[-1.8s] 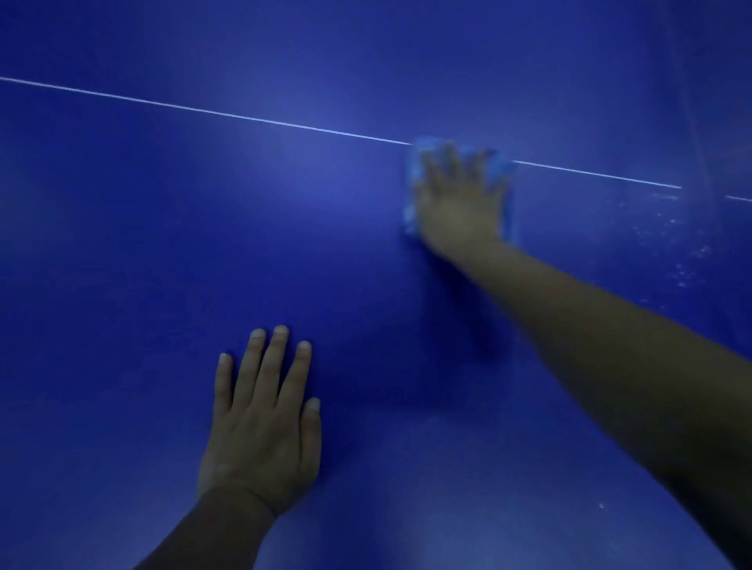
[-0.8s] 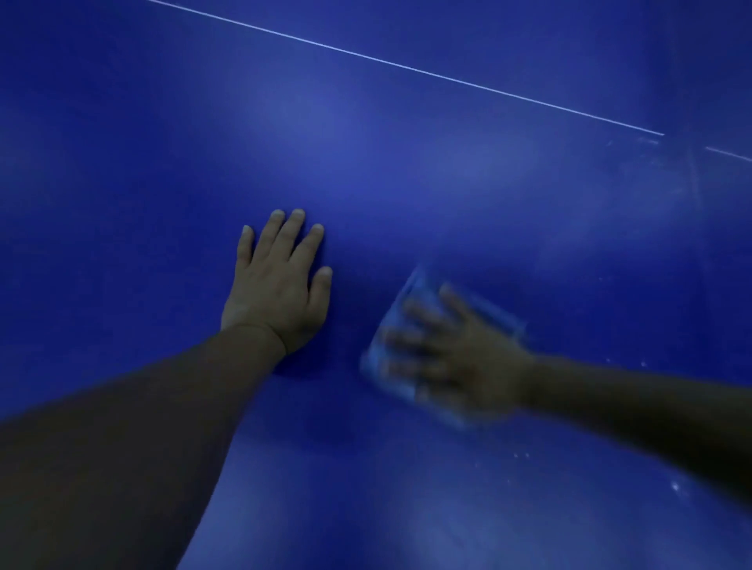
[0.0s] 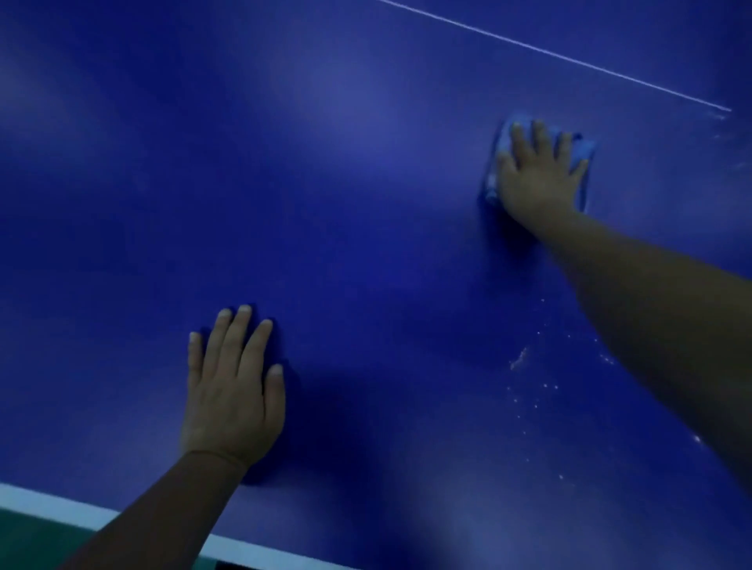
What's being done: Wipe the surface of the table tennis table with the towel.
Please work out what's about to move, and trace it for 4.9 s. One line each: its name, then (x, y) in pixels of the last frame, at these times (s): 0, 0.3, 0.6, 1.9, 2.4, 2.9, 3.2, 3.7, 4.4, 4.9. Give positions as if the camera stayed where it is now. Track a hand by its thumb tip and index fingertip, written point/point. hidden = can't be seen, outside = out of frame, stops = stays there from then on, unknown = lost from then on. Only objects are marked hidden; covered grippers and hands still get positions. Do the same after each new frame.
folded blue towel: (539, 168) (399, 365) (402, 232) (317, 162) (426, 205) (427, 325) (300, 475) (384, 426) (408, 351) (359, 383)
left hand: (274, 364)/(262, 327) (270, 364)/(259, 324) (210, 379)/(198, 340) (92, 441)/(73, 412) (99, 440)/(80, 409) (93, 440)/(80, 405) (95, 437)/(81, 404) (90, 440)/(75, 406) (92, 439)/(80, 405) (95, 438)/(88, 402)
right hand: (503, 152)/(517, 121) (380, 407)/(345, 388) (359, 224)/(362, 185) (263, 182)/(259, 149) (370, 206)/(377, 167) (364, 334)/(379, 285) (228, 531)/(225, 482) (402, 347)/(412, 312) (368, 344)/(378, 297) (315, 379)/(321, 328)

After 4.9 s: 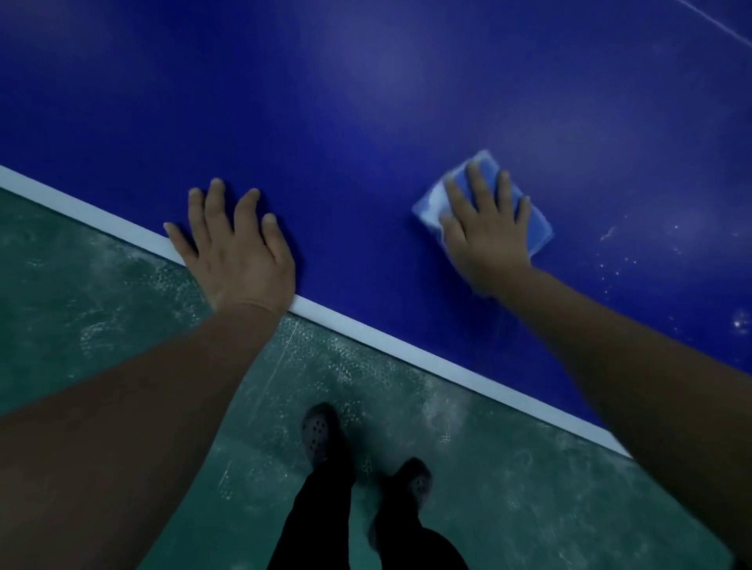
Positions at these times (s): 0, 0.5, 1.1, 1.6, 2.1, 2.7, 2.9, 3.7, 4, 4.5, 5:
folded blue towel: (483, 220) (562, 247) (516, 259) (466, 210) (484, 27) (663, 46) (588, 31) (649, 89) (657, 139) (615, 271) (587, 357)
left hand: (263, 214)/(246, 191) (340, 293)/(335, 251) (356, 288)/(347, 246) (371, 261)/(359, 225) (471, 135)/(454, 105) (465, 148)/(445, 127) (463, 152)/(443, 125) (468, 146)/(443, 122) (471, 145)/(446, 119) (476, 143)/(456, 111) (447, 282)/(449, 241)
right hand: (447, 209)/(449, 174) (530, 238)/(534, 209) (479, 251)/(492, 216) (427, 221)/(422, 189) (452, 19)/outside (643, 21)/(664, 9) (561, 31)/(557, 8) (618, 86)/(619, 62) (623, 139)/(613, 114) (581, 279)/(566, 249) (549, 351)/(551, 312)

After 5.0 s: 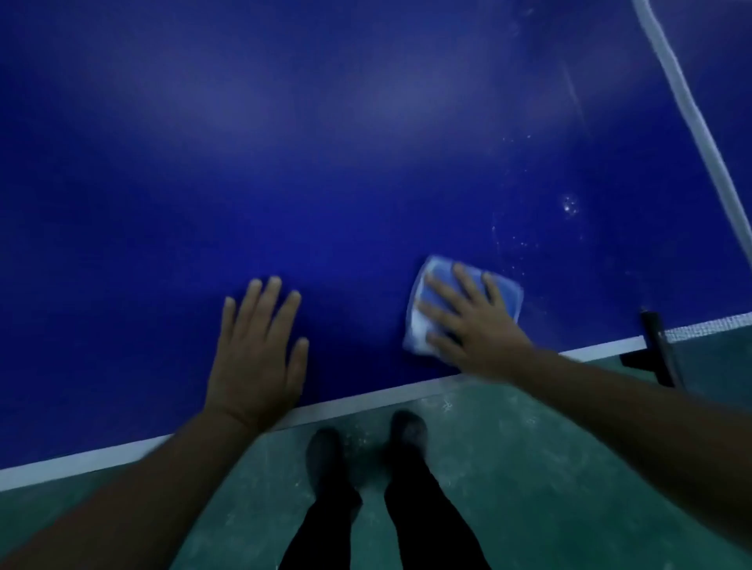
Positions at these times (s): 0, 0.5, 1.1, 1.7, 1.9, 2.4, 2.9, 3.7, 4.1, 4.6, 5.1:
folded blue towel: (463, 314) (520, 340) (531, 335) (378, 368) (448, 284) (551, 324) (456, 183) (595, 326) (501, 241) (461, 52) (466, 17)
left hand: (301, 336)/(289, 294) (314, 370)/(299, 327) (320, 370)/(295, 330) (252, 412)/(227, 372) (245, 423)/(220, 384) (405, 334)/(392, 295) (402, 334)/(388, 299) (402, 331)/(388, 295) (418, 278)/(404, 261) (406, 68)/(378, 42) (405, 75)/(382, 60)
right hand: (430, 330)/(416, 294) (487, 319)/(502, 292) (503, 309)/(522, 287) (351, 401)/(328, 369) (418, 299)/(402, 266) (523, 307)/(531, 281) (431, 172)/(442, 147) (563, 300)/(577, 279) (469, 248)/(457, 221) (437, 57)/(423, 39) (440, 24)/(431, 3)

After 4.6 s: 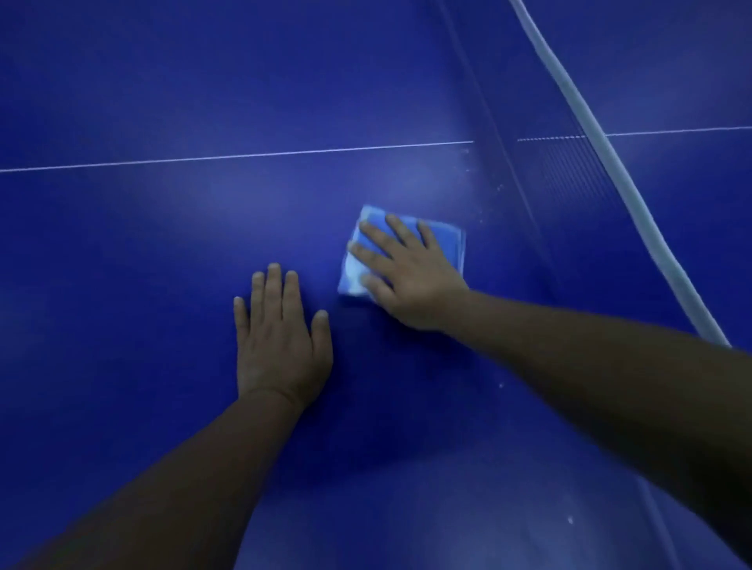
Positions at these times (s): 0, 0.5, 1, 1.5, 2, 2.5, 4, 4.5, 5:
folded blue towel: (402, 261) (411, 211) (409, 136) (435, 146) (461, 159) (480, 295) (193, 230) (300, 253) (409, 277)
left hand: (314, 309)/(282, 270) (317, 310)/(295, 278) (316, 312)/(293, 280) (316, 312)/(293, 281) (316, 313)/(292, 280) (318, 309)/(293, 274) (188, 524)/(148, 489) (196, 518)/(167, 486) (198, 517)/(161, 481)
right hand: (366, 274)/(354, 244) (376, 224)/(367, 195) (374, 128)/(383, 111) (400, 135)/(413, 118) (420, 144)/(439, 129) (436, 304)/(430, 269) (162, 274)/(149, 246) unknown

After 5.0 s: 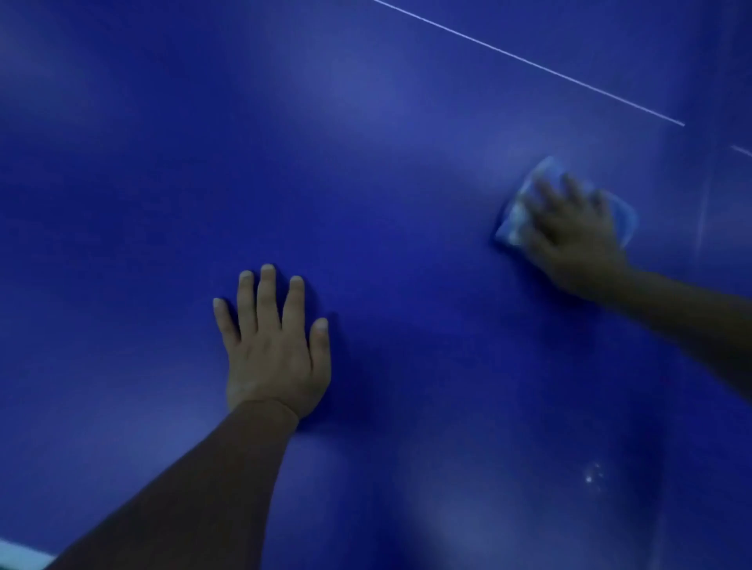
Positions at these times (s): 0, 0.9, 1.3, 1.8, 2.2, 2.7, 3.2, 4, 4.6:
folded blue towel: (565, 223) (586, 563) outside outside (493, 508) (557, 527) outside outside outside
left hand: (318, 318)/(290, 281) (378, 512)/(378, 441) (373, 552)/(377, 481) (372, 551)/(377, 480) (371, 555)/(377, 481) (372, 555)/(374, 482) outside/(372, 494) outside/(183, 540) outside/(161, 522)
right hand: (514, 240)/(510, 205) (525, 560)/(527, 502) outside/(529, 542) outside/(459, 564) (454, 493)/(476, 448) (529, 495)/(553, 461) outside outside outside/(323, 562)

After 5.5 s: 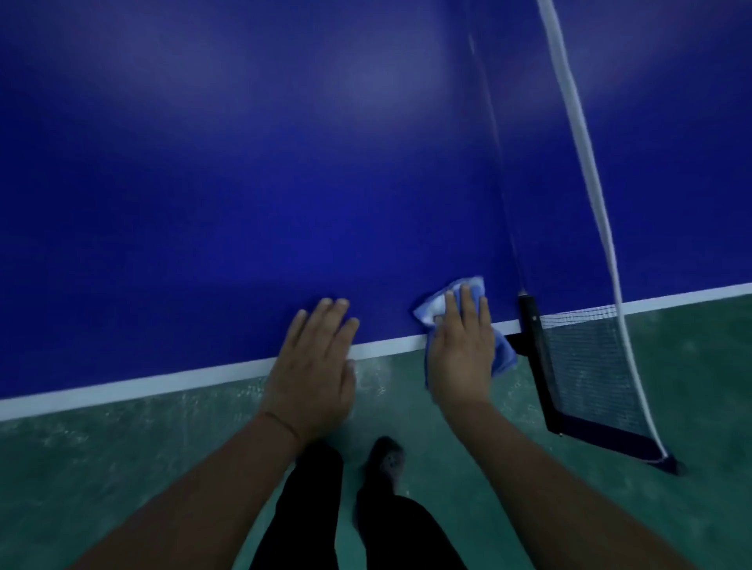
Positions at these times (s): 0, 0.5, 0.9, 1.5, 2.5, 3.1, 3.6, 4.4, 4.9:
folded blue towel: (465, 330) (498, 335) (516, 361) (478, 318) (436, 72) outside (461, 26) (496, 231) (490, 312)
left hand: (346, 357)/(346, 318) (384, 341)/(376, 303) (391, 334)/(382, 300) (366, 197)/(373, 176) (354, 75)/(348, 56) (350, 89)/(345, 67) (353, 87)/(347, 66) (414, 177)/(417, 161) (423, 256)/(429, 236)
right hand: (440, 324)/(455, 295) (472, 327)/(487, 300) (503, 370)/(507, 322) (468, 307)/(475, 295) (409, 50)/(420, 44) outside (447, 9)/outside (484, 204)/(503, 200) (472, 297)/(497, 286)

